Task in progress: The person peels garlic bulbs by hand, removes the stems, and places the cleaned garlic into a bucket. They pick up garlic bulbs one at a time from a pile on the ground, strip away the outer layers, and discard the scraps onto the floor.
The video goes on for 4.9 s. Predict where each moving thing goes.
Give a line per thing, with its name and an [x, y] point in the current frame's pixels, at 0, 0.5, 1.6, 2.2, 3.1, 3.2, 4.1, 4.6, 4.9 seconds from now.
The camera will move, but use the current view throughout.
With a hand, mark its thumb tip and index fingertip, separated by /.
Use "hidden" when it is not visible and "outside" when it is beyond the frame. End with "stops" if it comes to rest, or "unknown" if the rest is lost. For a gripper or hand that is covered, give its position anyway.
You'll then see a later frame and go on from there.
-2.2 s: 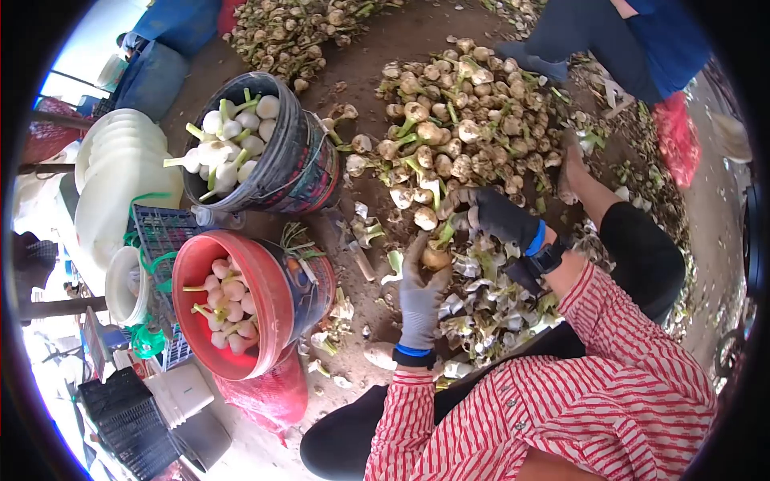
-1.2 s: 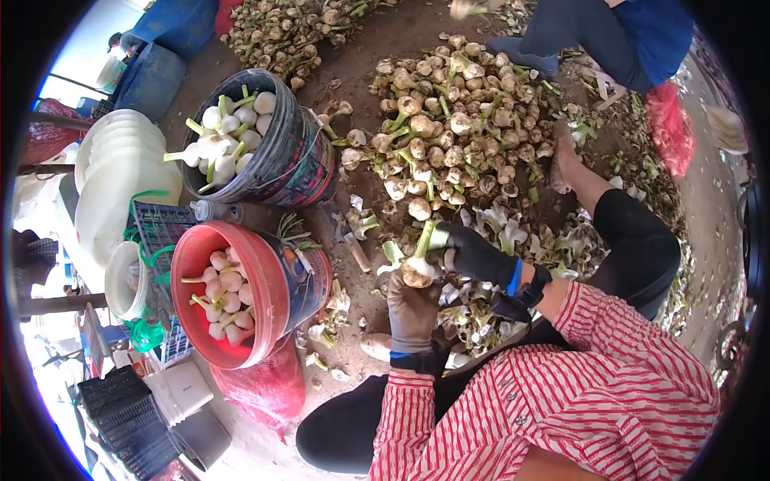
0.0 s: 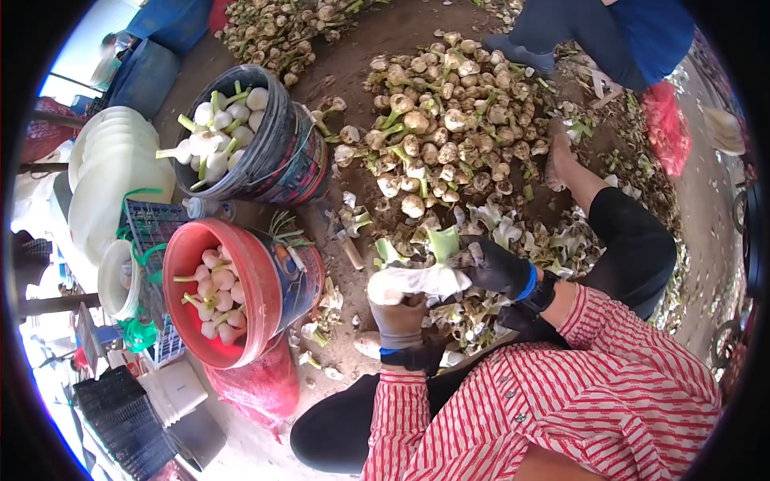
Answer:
garlic bulb: [386, 287] [297, 280] hidden hidden hidden hidden hidden hidden hidden
garlic bulb: hidden hidden [414, 258] [405, 266] [402, 286] [392, 288] [400, 261] hidden hidden
large garlic bulb: [413, 206] [413, 206] [413, 206] [413, 206] [413, 206] [413, 206] [413, 206] [411, 210] [395, 258]
left hand: [419, 279]/[417, 273] [289, 288]/[301, 264] [430, 266]/[404, 247] [382, 264]/[410, 253] [399, 277]/[398, 270] [402, 283]/[394, 275] [379, 271]/[391, 257] [347, 260]/[355, 244] [406, 255]/[391, 244]
right hand: [454, 266]/[441, 264] [493, 276]/[490, 268] [427, 250]/[417, 238] [430, 246]/[433, 240] [443, 259]/[434, 269] [443, 277]/[430, 278] [441, 226]/[433, 222] [416, 216]/[416, 200] [416, 258]/[408, 236]

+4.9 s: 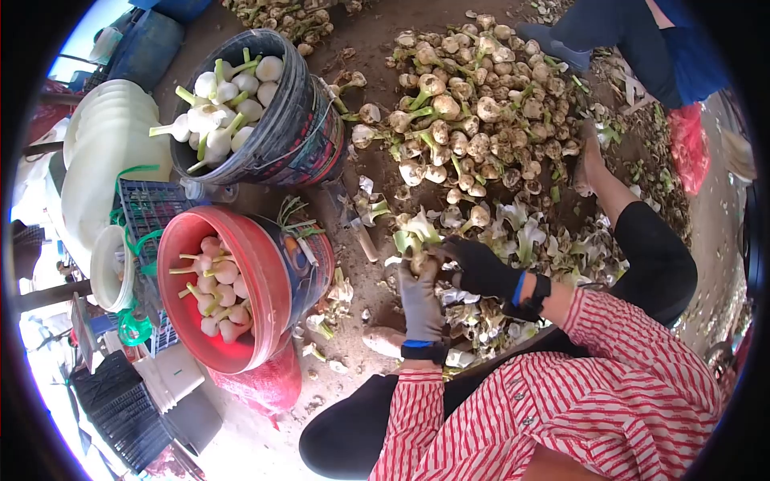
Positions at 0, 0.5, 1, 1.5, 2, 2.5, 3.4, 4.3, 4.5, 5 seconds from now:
large garlic bulb: [422, 261] [444, 271] [434, 280] [429, 271] [447, 273] [408, 289] [436, 290] [430, 292] [409, 292] [318, 215]
left hand: [435, 259]/[417, 243] [457, 279]/[431, 251] [405, 276]/[433, 256] [440, 276]/[420, 249] [453, 297]/[436, 247] [378, 279]/[415, 257] [410, 276]/[433, 260] [406, 270]/[429, 268] [385, 275]/[413, 268] [309, 264]/[338, 232]
right hand: [445, 263]/[438, 237] [460, 249]/[449, 239] [455, 259]/[447, 233] [476, 266]/[459, 263] [486, 255]/[468, 243] [494, 288]/[470, 284] [463, 288]/[445, 271] [465, 285]/[442, 262] [465, 316]/[450, 305] [476, 283]/[466, 272]

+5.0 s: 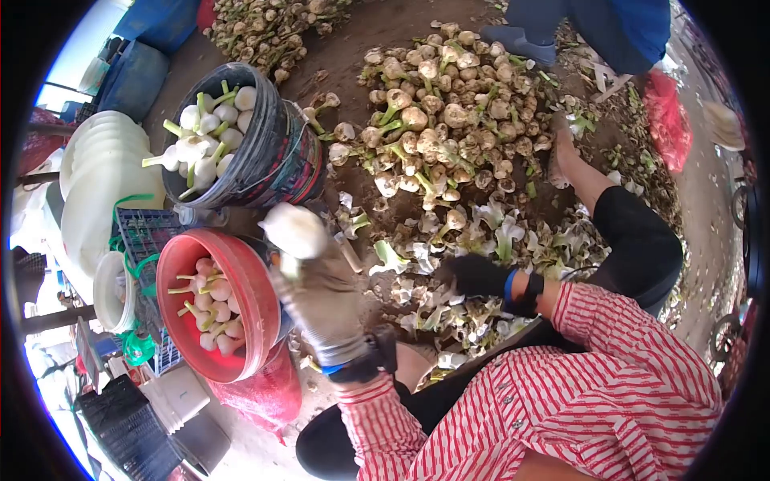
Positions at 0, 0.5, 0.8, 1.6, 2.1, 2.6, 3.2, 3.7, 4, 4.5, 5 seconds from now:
large garlic bulb: [295, 230] [190, 153] stops
garlic bulb: hidden [434, 236] [425, 254] [435, 289] [418, 271] [421, 269] [379, 288] [310, 286] [195, 319] hidden hidden
left hand: [283, 272]/[307, 242] [425, 251]/[393, 235] [442, 257]/[411, 236] [413, 277]/[409, 258] [387, 275]/[401, 255] [417, 276]/[408, 257] [397, 282]/[398, 273] [289, 308]/[302, 281] [309, 285]/[326, 254] [400, 271]/[401, 252] [403, 263]/[409, 252]
right hand: [453, 283]/[443, 273] [445, 238]/[433, 225] [430, 243]/[427, 236] [452, 266]/[438, 265] [436, 265]/[433, 256] [453, 249]/[444, 247] [466, 276]/[432, 276] [477, 272]/[472, 258] [436, 197]/[430, 186] [464, 263]/[455, 256] [457, 206]/[451, 199]

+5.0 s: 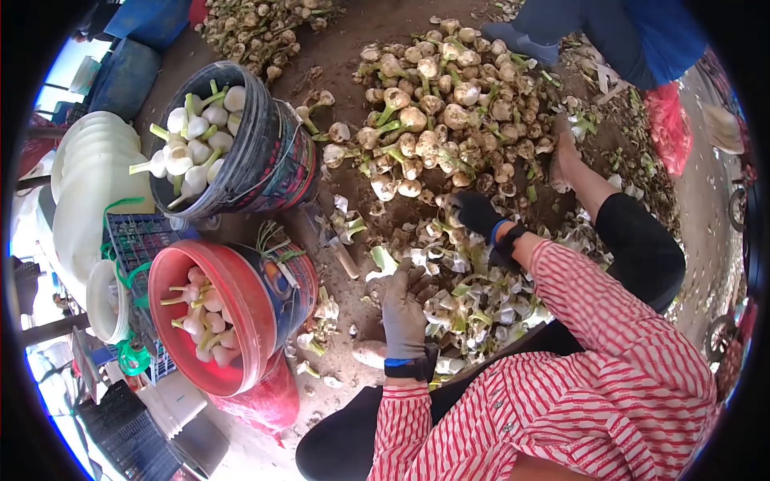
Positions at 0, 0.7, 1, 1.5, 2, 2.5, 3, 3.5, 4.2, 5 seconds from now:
garlic bulb: hidden [426, 286] [429, 295] [425, 288] [422, 284] [420, 282] [422, 284] [421, 283] [423, 282] [378, 295]
left hand: [403, 275]/[409, 262] [441, 291]/[415, 269] [426, 303]/[421, 273] [436, 295]/[416, 273] [411, 298]/[411, 265] [414, 283]/[406, 273] [424, 303]/[416, 271] [431, 294]/[413, 271] [437, 288]/[413, 264] [403, 295]/[397, 285]
right hand: [457, 212]/[451, 204] [429, 274]/[424, 264] [453, 266]/[430, 260] [440, 279]/[428, 264] [434, 278]/[423, 265] [442, 267]/[433, 256] [452, 252]/[436, 242] [435, 271]/[430, 253] [444, 275]/[434, 258] [441, 329]/[415, 309]

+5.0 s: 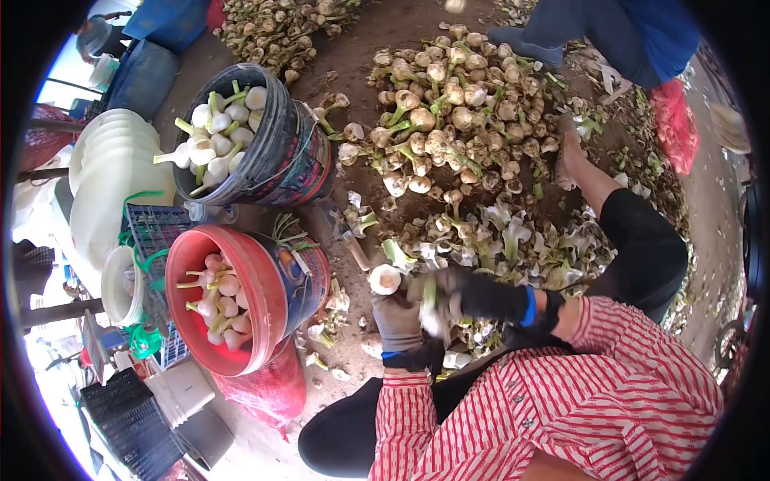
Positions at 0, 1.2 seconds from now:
left hand: [409, 280]/[404, 270] [439, 259]/[410, 239]
right hand: [443, 309]/[419, 291] [422, 246]/[419, 224]

